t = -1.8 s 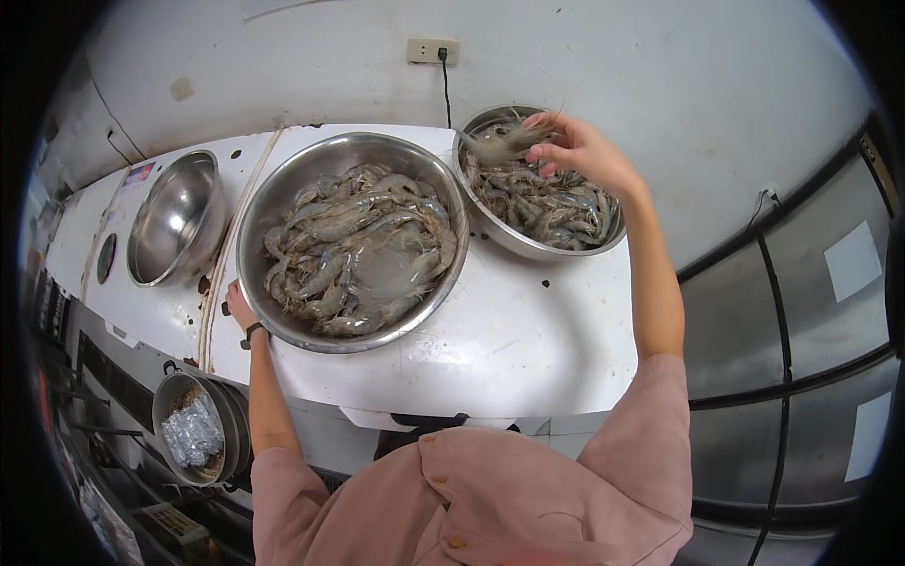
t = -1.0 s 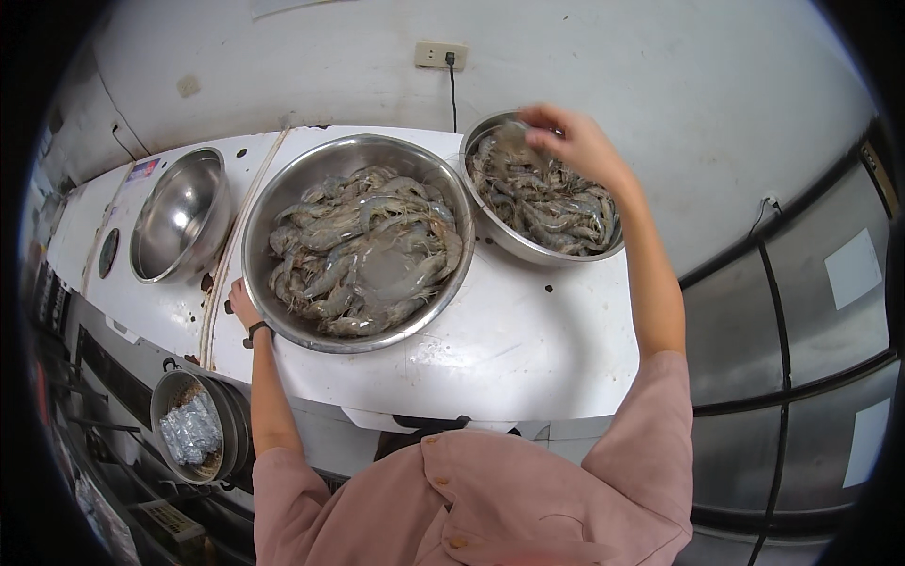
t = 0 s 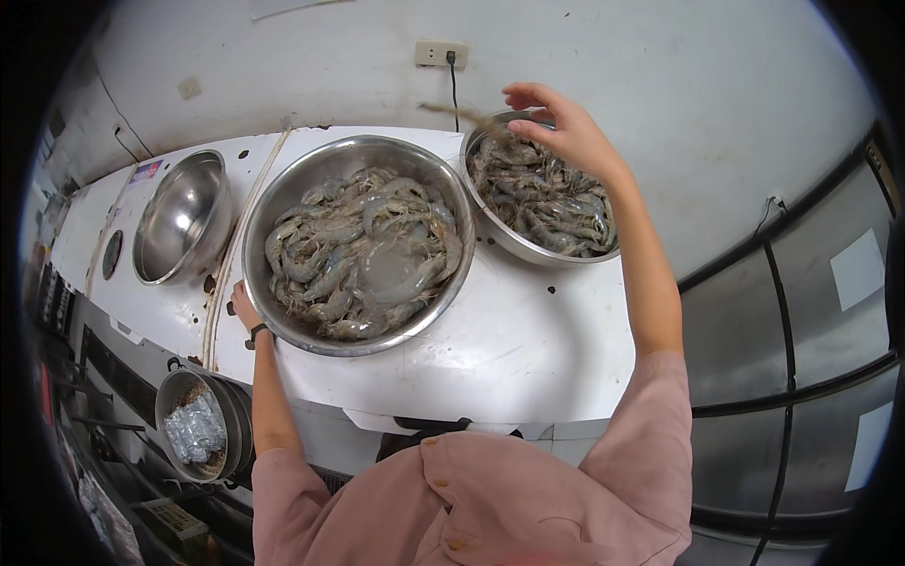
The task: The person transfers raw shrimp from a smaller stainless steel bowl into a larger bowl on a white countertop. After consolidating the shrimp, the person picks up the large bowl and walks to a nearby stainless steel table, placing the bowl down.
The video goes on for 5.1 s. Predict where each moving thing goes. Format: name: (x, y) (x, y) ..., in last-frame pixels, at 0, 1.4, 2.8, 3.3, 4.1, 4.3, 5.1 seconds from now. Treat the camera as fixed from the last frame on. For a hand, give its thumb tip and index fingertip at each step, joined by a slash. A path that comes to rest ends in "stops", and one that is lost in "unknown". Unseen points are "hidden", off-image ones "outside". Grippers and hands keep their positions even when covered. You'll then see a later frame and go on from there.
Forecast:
right hand: (524, 127)/(519, 116) (509, 180)/(489, 164) (520, 196)/(511, 182) (527, 182)/(516, 153) (547, 151)/(541, 133) (566, 209)/(563, 199) (561, 206)/(558, 198)

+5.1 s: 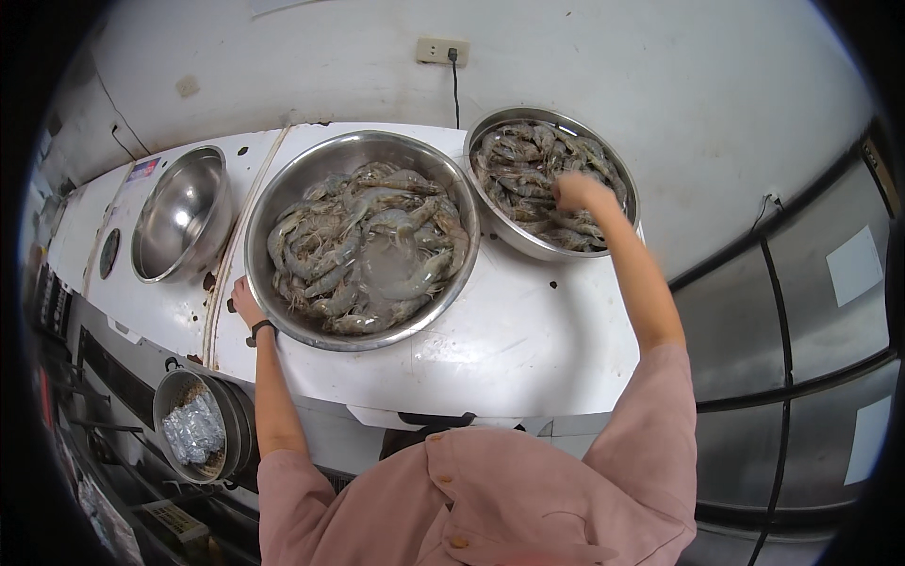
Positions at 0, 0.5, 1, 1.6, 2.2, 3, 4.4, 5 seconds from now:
right hand: (562, 202)/(559, 194) (546, 181)/(539, 164) (533, 196)/(529, 187) (515, 142)/(501, 114) (531, 182)/(523, 170) (571, 232)/(576, 217) (566, 175)/(560, 151) (595, 217)/(588, 214)

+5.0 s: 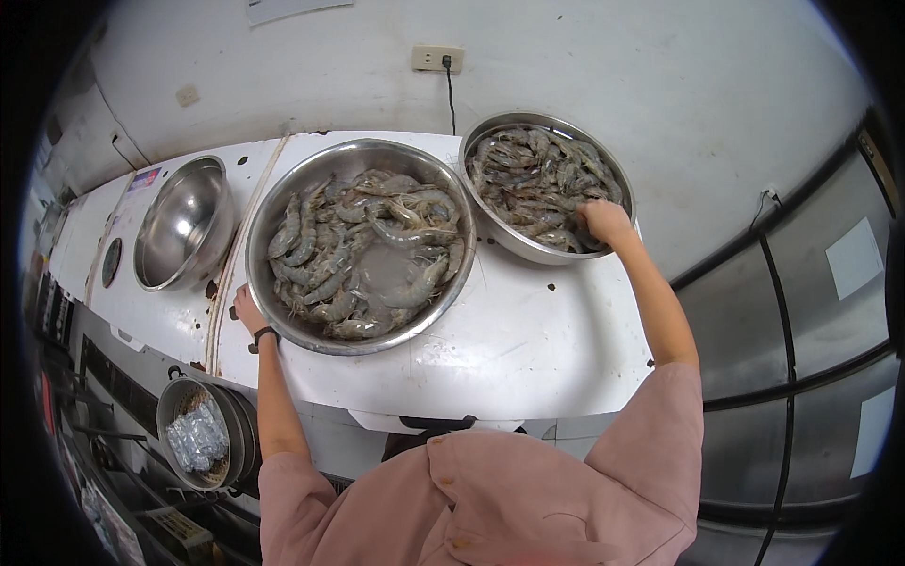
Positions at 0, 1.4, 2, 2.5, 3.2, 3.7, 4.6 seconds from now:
right hand: (592, 219)/(585, 216) (549, 180)/(529, 156) (535, 159)/(522, 136) (562, 251)/(560, 238) (531, 230)/(521, 221) (524, 203)/(519, 191) (529, 210)/(523, 193)

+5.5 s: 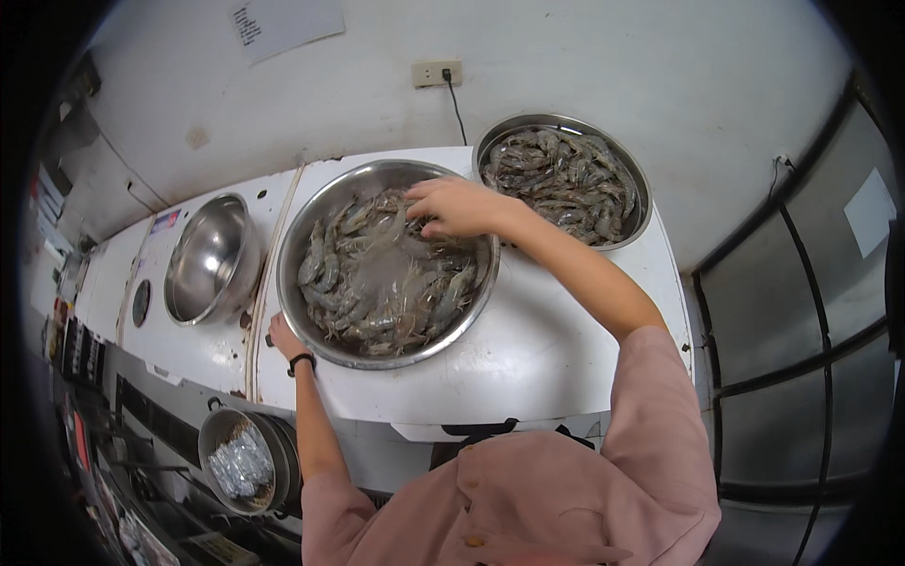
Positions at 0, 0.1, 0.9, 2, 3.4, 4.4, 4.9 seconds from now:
smaller steel bowl: (563, 185) (563, 185) (563, 185) (563, 185) (563, 185) (560, 186) (606, 220)
batch of raw shrimp: (560, 184) (560, 184) (560, 184) (560, 184) (560, 184) (562, 191) (607, 229)
right hand: (434, 204)/(411, 196) (496, 174)/(475, 161) (570, 133)/(572, 129) (485, 136)/(465, 123) (580, 173)/(582, 152) (640, 197)/(643, 168) (674, 272)/(692, 249)

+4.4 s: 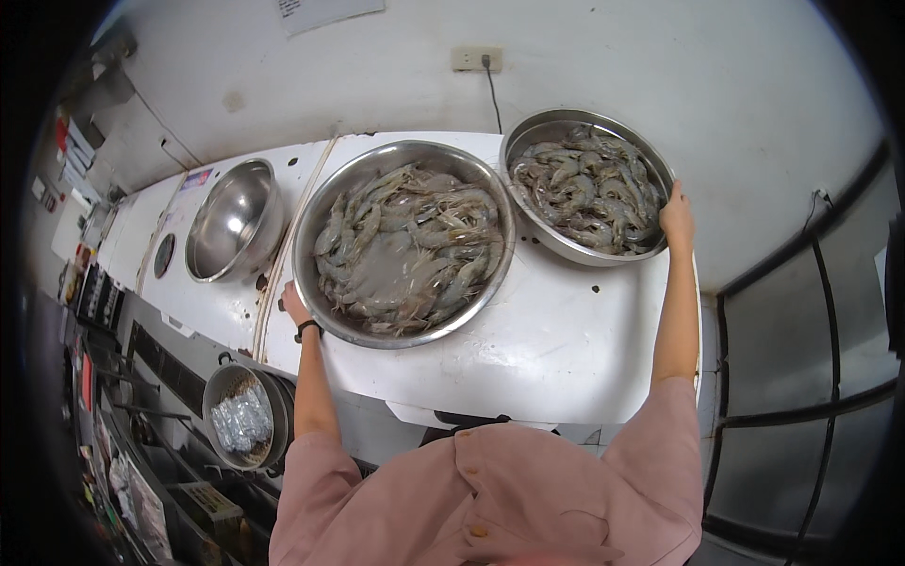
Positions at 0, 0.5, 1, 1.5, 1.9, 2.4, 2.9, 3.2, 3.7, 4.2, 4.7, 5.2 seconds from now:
smaller steel bowl: (588, 187) (631, 227) (675, 291) (669, 295) (685, 331) (655, 388) (570, 336) (326, 210) (229, 192) (230, 182) (221, 165) (211, 149)
batch of raw shrimp: (585, 192) (630, 234) (672, 297) (664, 303) (678, 334) (657, 388) (576, 337) (326, 219) (237, 203) (232, 210) (225, 224) (221, 235)
left hand: (307, 287)/(299, 280) (309, 291)/(303, 283) (286, 285)/(286, 277) (505, 320)/(512, 301) (628, 303)/(624, 252) (603, 374)/(606, 313) (466, 351)/(444, 249) (239, 282)/(239, 222) (197, 244)/(213, 228) (215, 244)/(236, 224) (252, 247)/(252, 239) (267, 232)/(269, 219)
right hand: (670, 208)/(677, 180) (694, 292)/(716, 271) (721, 365)/(736, 359) (732, 342)/(740, 334) (713, 411)/(722, 406) (705, 462)/(716, 453) (751, 408)/(764, 368) (566, 181)/(569, 147) (264, 97)/(265, 91) (215, 88)/(214, 89) (174, 109)/(176, 107) (140, 122)/(143, 114)

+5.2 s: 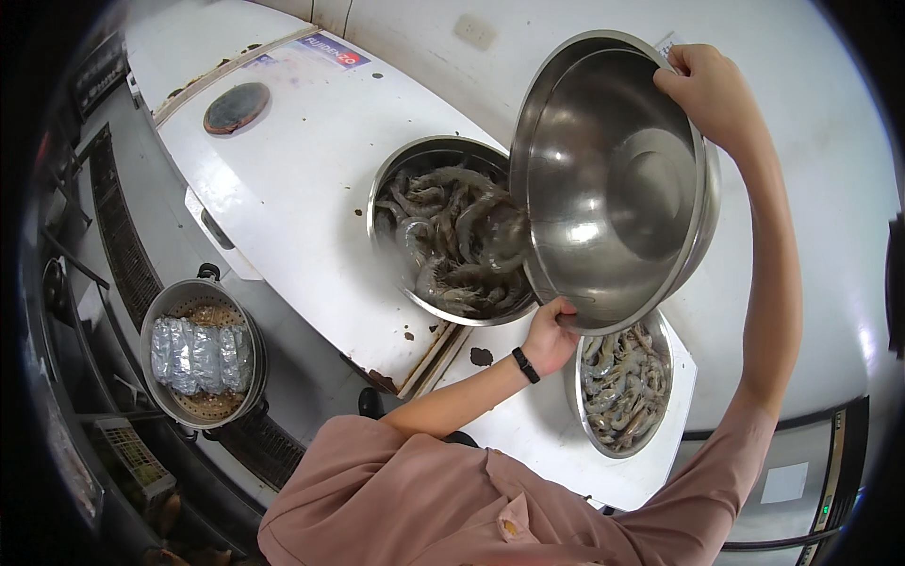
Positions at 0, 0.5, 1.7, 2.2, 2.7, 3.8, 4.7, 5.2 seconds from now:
large steel bowl of shrimp: (624, 382) (624, 382) (626, 383) (631, 382) (614, 377) (616, 408) outside outside
smaller steel bowl: (614, 184) (676, 254) (691, 422) (691, 422) (691, 422) (691, 422) (691, 422) hidden
left hand: (568, 309)/(578, 300) (535, 330)/(546, 295) (556, 321)/(559, 289) (561, 330)/(566, 298) (559, 327)/(563, 297) (563, 291)/(564, 282) (675, 563)/(681, 562) outside
right hand: (669, 76)/(692, 91) (784, 288)/(782, 289) (631, 390)/(653, 372) (603, 358)/(622, 335) (655, 359)/(660, 344) (616, 451)/(618, 448) outside outside

